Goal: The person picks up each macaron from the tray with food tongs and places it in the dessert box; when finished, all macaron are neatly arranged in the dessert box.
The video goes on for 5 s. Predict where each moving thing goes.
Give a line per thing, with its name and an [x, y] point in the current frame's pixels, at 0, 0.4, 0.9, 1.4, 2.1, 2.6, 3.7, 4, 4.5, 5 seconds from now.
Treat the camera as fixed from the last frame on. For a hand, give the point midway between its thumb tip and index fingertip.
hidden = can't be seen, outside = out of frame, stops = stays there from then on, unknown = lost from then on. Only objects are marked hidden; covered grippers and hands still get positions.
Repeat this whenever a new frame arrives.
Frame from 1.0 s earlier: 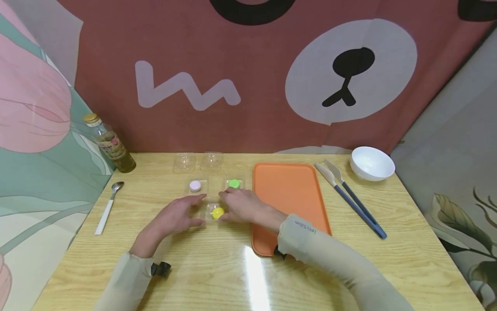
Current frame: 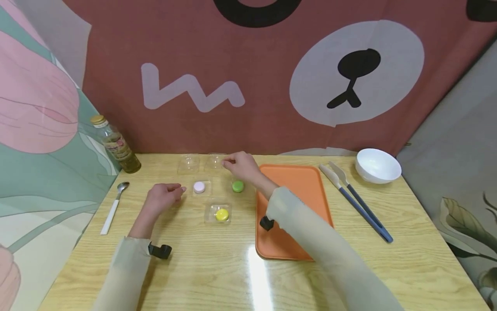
clear plastic dessert box lid: [215, 162] [215, 162] [215, 162] [215, 162] [214, 161] [214, 162] [218, 156] [217, 153] [216, 148] [216, 146]
right hand: [222, 163] [224, 151] [229, 154] [229, 155] [228, 155] [228, 156] [228, 153] [229, 149] [227, 143] [228, 141]

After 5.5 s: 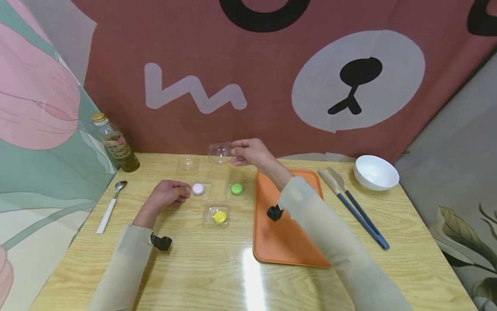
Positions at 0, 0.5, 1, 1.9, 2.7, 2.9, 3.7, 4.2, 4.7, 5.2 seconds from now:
clear plastic dessert box lid: [221, 153] [219, 158] [216, 160] [214, 161] [210, 159] [210, 160] [208, 164] [209, 168] [207, 172] [202, 179]
left hand: [191, 188] [188, 185] [198, 164] [204, 164] [202, 159] [202, 158] [202, 158] [207, 165] [204, 169] [199, 177]
right hand: [233, 147] [231, 153] [228, 156] [225, 160] [220, 155] [219, 156] [214, 161] [213, 163] [211, 172] [208, 178]

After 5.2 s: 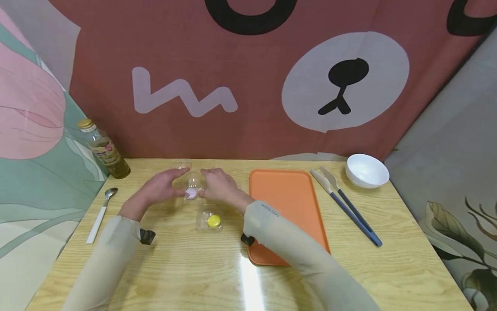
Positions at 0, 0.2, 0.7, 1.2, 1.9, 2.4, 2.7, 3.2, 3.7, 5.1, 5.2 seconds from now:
clear plastic dessert box lid: [194, 183] [193, 187] [192, 191] stops
left hand: [191, 181] [190, 183] [188, 188] [187, 189] [187, 190] [187, 191] [186, 190] [165, 175] [166, 173] [176, 169] [177, 168]
right hand: [200, 182] [199, 185] [199, 189] [198, 190] [200, 197] [198, 191] [201, 184] [236, 166] [245, 173] [239, 182] [239, 182]

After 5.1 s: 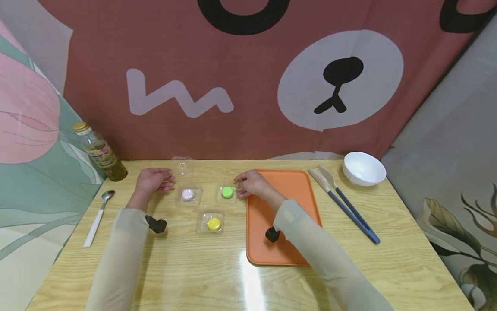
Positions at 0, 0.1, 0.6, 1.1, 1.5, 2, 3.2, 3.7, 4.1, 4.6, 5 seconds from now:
clear plastic dessert box lid: [182, 168] [185, 166] [202, 160] [220, 160] [233, 162] [242, 166] [231, 163] [229, 169] [231, 173] [230, 174] [229, 177]
left hand: [173, 171] [174, 169] [191, 163] [209, 164] [222, 166] [232, 169] [223, 157] [226, 165] [229, 172] [227, 173] [227, 176]
right hand: [237, 182] [237, 183] [237, 183] [242, 174] [251, 159] [253, 155] [238, 159] [235, 167] [231, 170] [233, 171] [236, 175]

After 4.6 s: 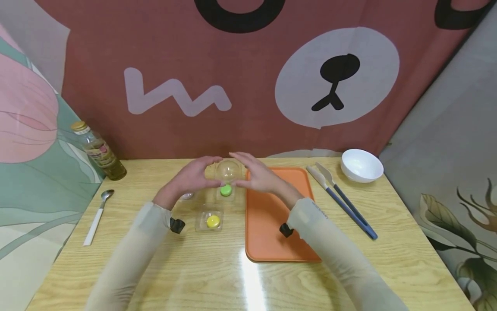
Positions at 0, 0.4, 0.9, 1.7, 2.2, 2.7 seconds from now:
clear plastic dessert box lid: [228, 172] [228, 175] [226, 183] [225, 188] stops
left hand: [226, 171] [226, 174] [223, 181] [222, 187] stops
right hand: [232, 169] [235, 173] [233, 180] [231, 188] stops

